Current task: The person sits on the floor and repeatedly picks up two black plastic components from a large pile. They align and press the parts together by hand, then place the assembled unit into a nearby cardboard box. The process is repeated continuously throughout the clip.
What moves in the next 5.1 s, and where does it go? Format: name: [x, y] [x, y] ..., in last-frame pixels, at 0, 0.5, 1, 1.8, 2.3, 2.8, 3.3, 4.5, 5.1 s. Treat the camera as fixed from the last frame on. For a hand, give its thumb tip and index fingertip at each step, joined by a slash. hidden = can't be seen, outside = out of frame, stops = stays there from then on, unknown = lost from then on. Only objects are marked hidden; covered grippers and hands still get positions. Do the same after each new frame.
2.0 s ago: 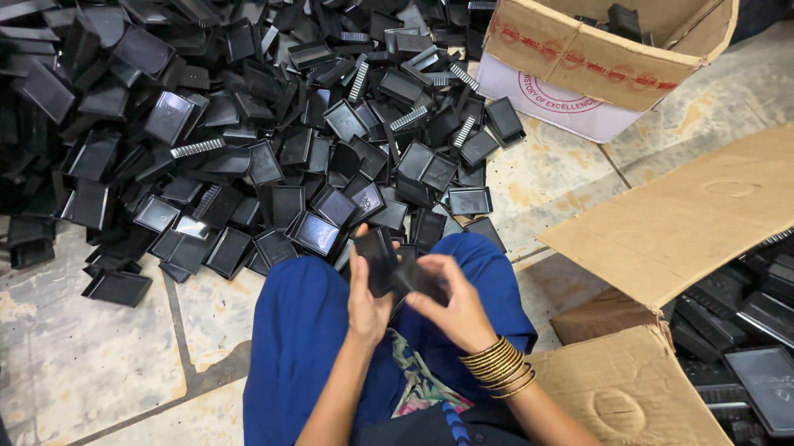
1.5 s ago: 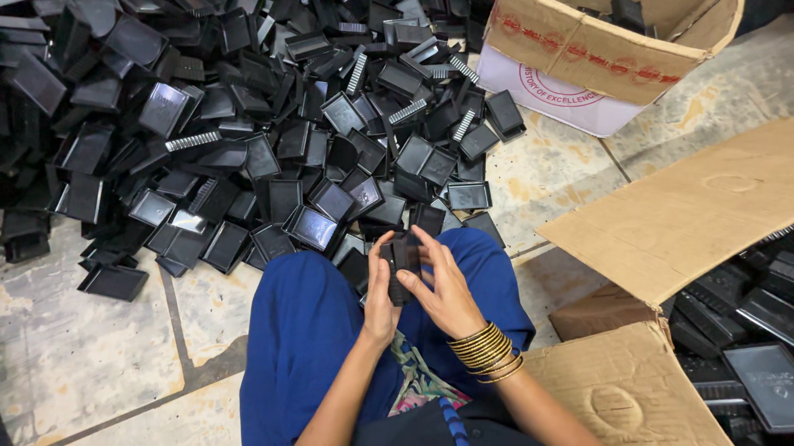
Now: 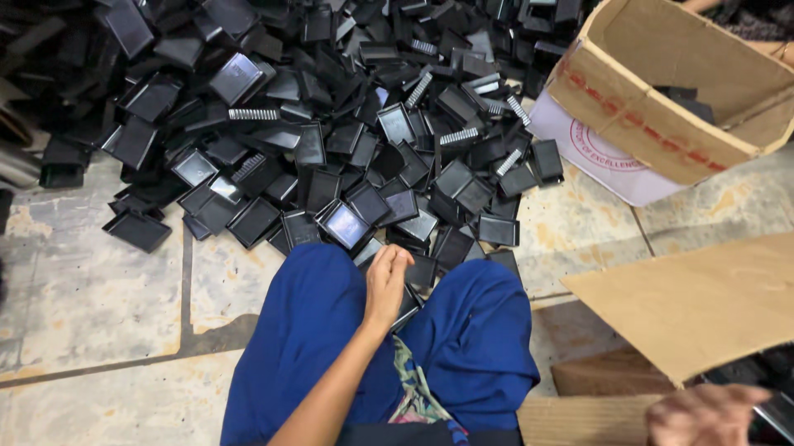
black plastic case half: hidden hidden [472, 296] [505, 283] [419, 308] [434, 284] [428, 290] hidden hidden
ribbed black plastic case half: hidden hidden hidden [396, 240] [408, 273] [410, 292] [410, 296] hidden hidden
left hand: [402, 250]/[408, 261] [386, 165]/[402, 147] [435, 273]/[445, 269] [365, 242]/[375, 238] [371, 262]/[421, 257] [395, 264]/[418, 244] [391, 266]/[416, 242] [354, 206]/[342, 195] [375, 223]/[379, 214]
right hand: outside/[715, 387] [473, 317]/[464, 316] [478, 330]/[478, 297] [499, 314]/[508, 291] [427, 351]/[425, 310] [429, 318]/[448, 270] [429, 318]/[441, 274] [537, 386]/[513, 337] [458, 296]/[450, 284]

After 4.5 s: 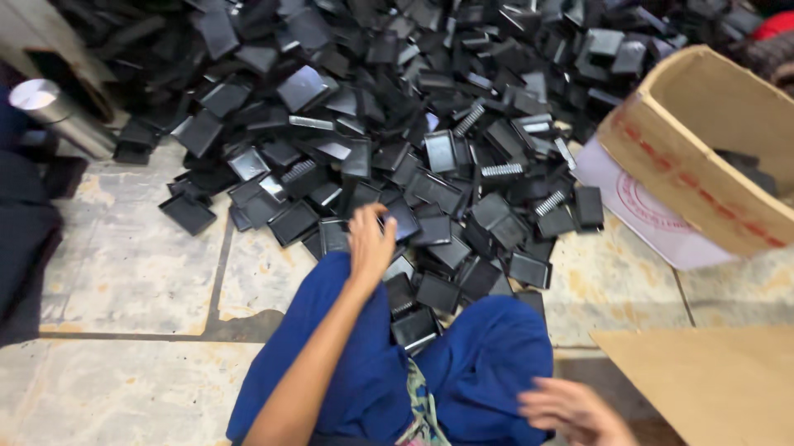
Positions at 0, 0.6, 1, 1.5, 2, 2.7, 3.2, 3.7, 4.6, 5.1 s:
ribbed black plastic case half: hidden [420, 260] [442, 320] [454, 316] [458, 313] [453, 340] [447, 326] [439, 323] [446, 346] [575, 391]
black plastic case half: hidden [403, 223] [466, 323] [480, 322] [471, 320] [523, 342] [475, 329] [460, 326] [454, 343] [575, 391]
left hand: [392, 223]/[381, 211] [411, 244]/[416, 235] [434, 294]/[441, 284] [444, 306]/[453, 280] [425, 304]/[445, 286] [452, 319]/[470, 308] [434, 301]/[455, 291] [427, 298]/[450, 279] [426, 299]/[431, 320] [438, 302]/[452, 305]
right hand: [553, 441]/[533, 383] [483, 331]/[476, 317] [458, 347]/[460, 330] [460, 348]/[492, 319] [453, 342]/[483, 303] [520, 357]/[528, 338] [470, 357]/[476, 319] [444, 353]/[474, 310] [446, 368]/[456, 338] [550, 400]/[553, 363]

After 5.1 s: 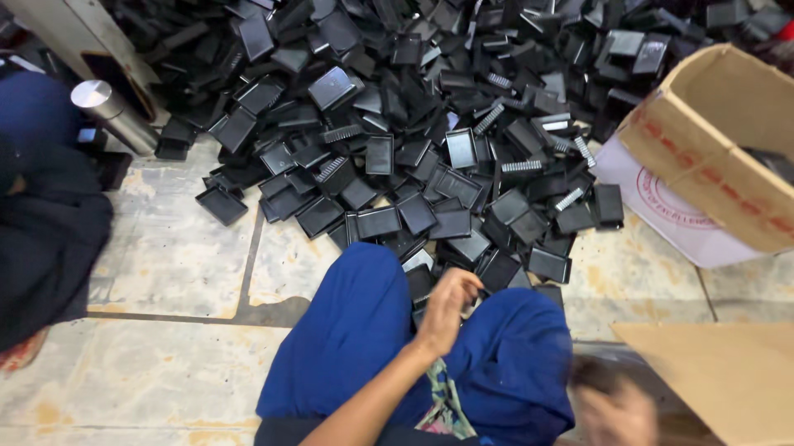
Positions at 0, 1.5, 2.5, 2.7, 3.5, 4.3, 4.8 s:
ribbed black plastic case half: hidden [510, 317] [479, 301] [448, 264] [458, 284] [484, 305] [466, 332]
black plastic case half: hidden hidden [446, 361] [439, 354] [537, 346] [494, 309] [470, 332]
left hand: [460, 284]/[473, 289] [492, 320]/[493, 294] [478, 301]/[475, 298] [446, 269]/[440, 263] [437, 263]/[462, 249] [481, 293]/[495, 275] [446, 273]/[448, 307]
right hand: [570, 383]/[573, 349] [532, 324]/[542, 307] [522, 339]/[538, 311] [442, 388]/[451, 353] [533, 377]/[556, 347] [478, 329]/[514, 287] [466, 354]/[477, 322]

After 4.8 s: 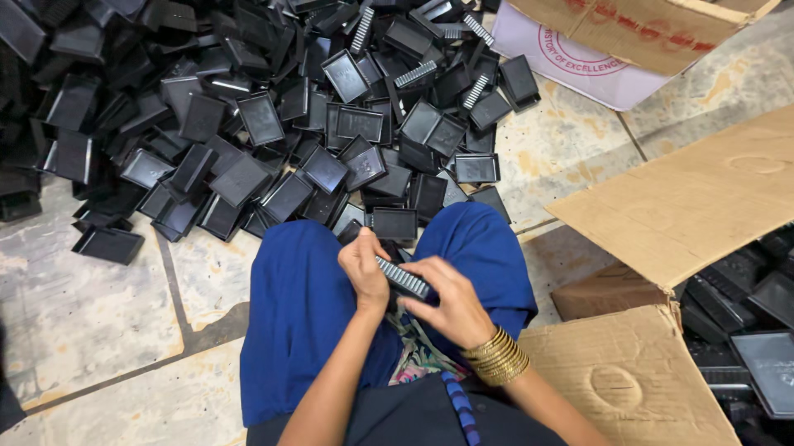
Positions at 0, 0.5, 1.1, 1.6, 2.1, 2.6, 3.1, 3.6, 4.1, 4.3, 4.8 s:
black plastic case half: hidden [278, 201] [323, 230] [293, 270] [360, 250] [306, 258] [340, 249] [374, 256] [372, 259] [375, 260] [410, 281]
black plastic case half: hidden hidden [382, 277] [462, 253] [426, 253] [375, 270] [471, 249] [402, 229] [387, 257] [382, 257] [416, 277]
left hand: [363, 228]/[381, 258] [360, 205]/[362, 209] [297, 226]/[309, 222] [319, 277]/[293, 245] [339, 243]/[346, 214] [271, 254]/[287, 229] [304, 239]/[330, 216] [339, 239]/[367, 219] [350, 244]/[371, 224] [337, 244]/[356, 223] [383, 231]/[389, 254]
right hand: [405, 303]/[405, 268] [642, 309]/[625, 273] [382, 274]/[392, 243] [470, 281]/[473, 249] [445, 261]/[458, 233] [377, 288]/[384, 253] [465, 245]/[480, 211] [416, 262]/[429, 216] [383, 289]/[385, 233] [388, 279]/[397, 232] [413, 299]/[413, 272]

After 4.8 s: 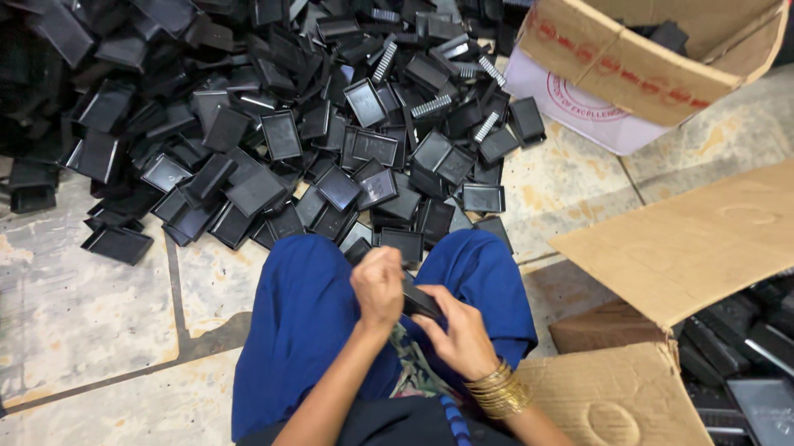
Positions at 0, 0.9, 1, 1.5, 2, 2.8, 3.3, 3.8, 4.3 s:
ribbed black plastic case half: [431, 108] [431, 108] [425, 116] [395, 179] [368, 260] hidden hidden hidden hidden
black plastic case half: hidden hidden hidden hidden hidden [398, 209] [338, 226] [338, 225] [353, 237]
black plastic case half: hidden hidden hidden hidden hidden hidden [411, 138] [424, 141] [368, 232]
left hand: [395, 250]/[397, 273] [358, 232]/[364, 240] [355, 229]/[362, 238] [323, 222]/[342, 220] [344, 222]/[359, 216] [351, 224]/[358, 206] [313, 214]/[336, 198] [314, 215]/[330, 197] [346, 221]/[355, 208]
right hand: [418, 320]/[419, 294] [408, 141]/[428, 115] [407, 133]/[423, 102] [412, 193]/[414, 176] [412, 178]/[404, 146] [402, 211]/[406, 197] [396, 151]/[418, 128] [422, 152]/[438, 135] [368, 239]/[378, 202]

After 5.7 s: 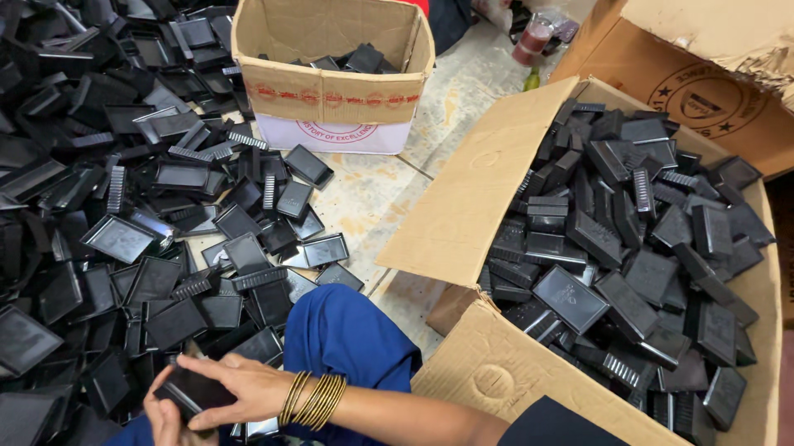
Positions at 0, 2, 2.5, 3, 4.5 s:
right hand: [196, 428]/[185, 358] [298, 351]/[289, 317] [294, 321]/[292, 313] [294, 318]/[292, 310] [235, 275]/[242, 268]

